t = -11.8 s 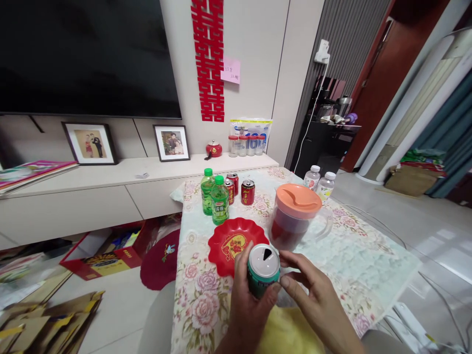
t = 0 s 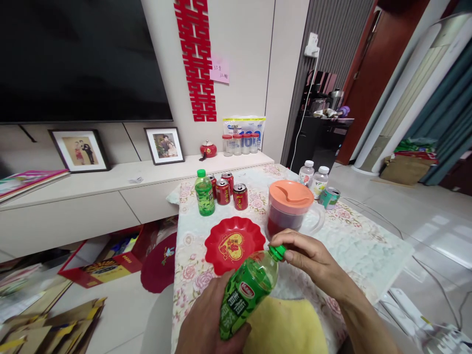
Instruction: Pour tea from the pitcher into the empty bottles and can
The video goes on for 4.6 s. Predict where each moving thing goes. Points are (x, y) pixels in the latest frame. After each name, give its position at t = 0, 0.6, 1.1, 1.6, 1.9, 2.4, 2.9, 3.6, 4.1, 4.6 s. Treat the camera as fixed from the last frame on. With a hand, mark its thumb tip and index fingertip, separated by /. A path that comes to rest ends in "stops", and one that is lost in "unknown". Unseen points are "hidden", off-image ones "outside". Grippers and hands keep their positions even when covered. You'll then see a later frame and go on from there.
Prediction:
green plastic tea bottle: (247, 292) (250, 293) (251, 295) (251, 299) (253, 303) (259, 319) (236, 283) (226, 226) (231, 233) (234, 234)
green bottle cap: (278, 252) (280, 254) (282, 255) (283, 262) (286, 263) (298, 275) (295, 264) (293, 265) (294, 268) (294, 268)
left hand: (232, 325)/(240, 275) (235, 333)/(246, 278) (236, 335)/(250, 280) (234, 338)/(249, 283) (235, 347)/(248, 284) outside/(258, 296) (239, 320)/(234, 270) (240, 234)/(224, 225) (242, 241)/(228, 229) (242, 244)/(229, 229)
right hand: (282, 251)/(270, 248) (283, 256)/(270, 247) (280, 256)/(275, 247) (285, 265)/(281, 262) (287, 269)/(279, 256) (300, 284)/(293, 273) (294, 273)/(289, 266) (298, 275)/(292, 270) (302, 265)/(298, 259) (316, 219)/(312, 219)

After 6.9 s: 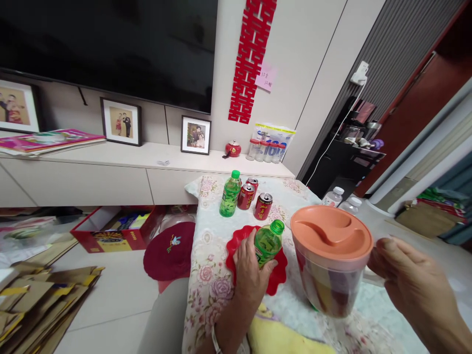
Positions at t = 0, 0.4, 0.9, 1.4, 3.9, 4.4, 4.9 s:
clear pitcher with orange lid: (330, 260) (329, 259) (328, 256) (330, 254) (335, 245) stops
right hand: (375, 236)/(379, 259) (372, 232)/(379, 254) (368, 226)/(380, 252) (365, 223)/(379, 248) (355, 209)/(381, 232) stops

